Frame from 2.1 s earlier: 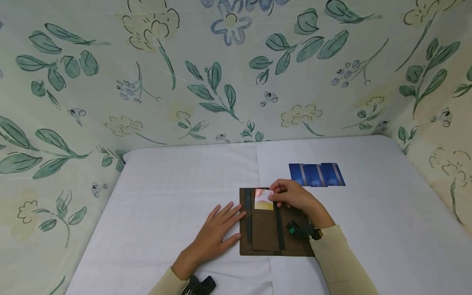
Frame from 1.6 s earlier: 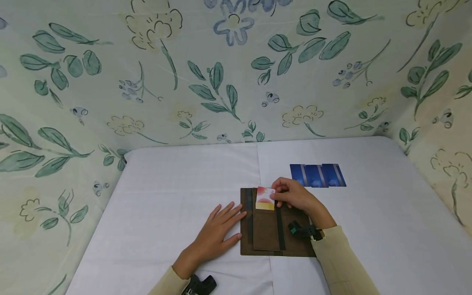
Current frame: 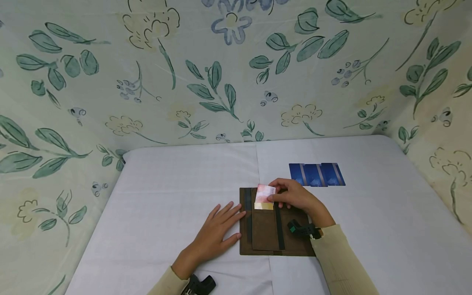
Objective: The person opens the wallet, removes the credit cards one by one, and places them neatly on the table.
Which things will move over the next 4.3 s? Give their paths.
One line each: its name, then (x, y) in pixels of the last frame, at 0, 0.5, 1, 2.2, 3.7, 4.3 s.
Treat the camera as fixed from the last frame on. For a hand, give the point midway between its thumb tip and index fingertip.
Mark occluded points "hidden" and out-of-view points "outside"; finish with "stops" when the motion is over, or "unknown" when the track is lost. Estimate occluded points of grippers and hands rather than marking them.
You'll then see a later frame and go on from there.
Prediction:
red and white card: (265, 195) (265, 194) (265, 193) (266, 190) (298, 182) (326, 191)
right hand: (271, 193) (272, 191) (272, 192) (274, 189) (308, 183) (335, 190)

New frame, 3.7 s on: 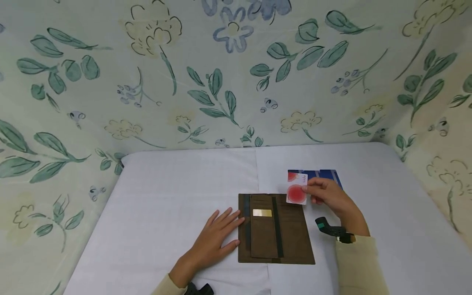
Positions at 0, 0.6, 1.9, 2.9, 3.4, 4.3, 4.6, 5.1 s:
red and white card: (297, 188) (326, 198) (325, 210) stops
right hand: (307, 189) (334, 197) (335, 208) (335, 209) (335, 209) (315, 197) (299, 200) (282, 207)

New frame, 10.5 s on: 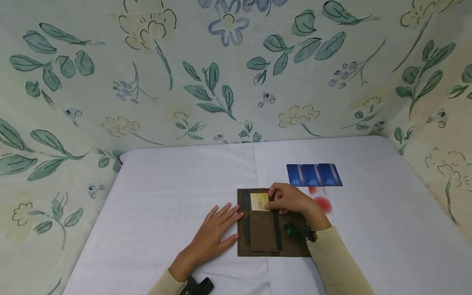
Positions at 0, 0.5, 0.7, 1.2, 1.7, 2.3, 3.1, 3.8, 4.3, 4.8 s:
gold card: (260, 202) (259, 201) (259, 200) (259, 199) (260, 198) (263, 196) (273, 191) (304, 181) (325, 183) (342, 195)
right hand: (271, 202) (271, 203) (271, 202) (271, 202) (271, 202) (274, 199) (285, 195) (316, 181) (336, 183) (355, 195)

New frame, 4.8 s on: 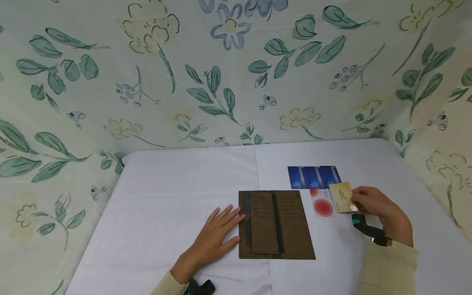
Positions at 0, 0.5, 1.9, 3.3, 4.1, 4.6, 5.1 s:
right hand: (356, 197) (356, 203) (347, 187) (263, 187) (255, 198) stops

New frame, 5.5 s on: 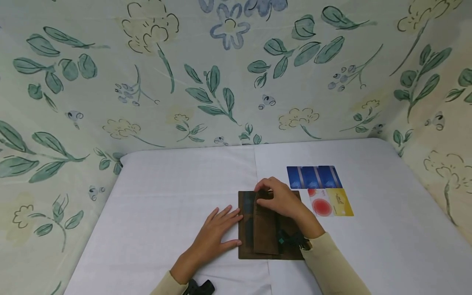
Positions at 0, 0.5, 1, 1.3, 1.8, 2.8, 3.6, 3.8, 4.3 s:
right hand: (260, 197) (263, 194) (278, 188) (289, 190) (297, 192) (296, 196) (291, 189) (284, 185) (265, 185)

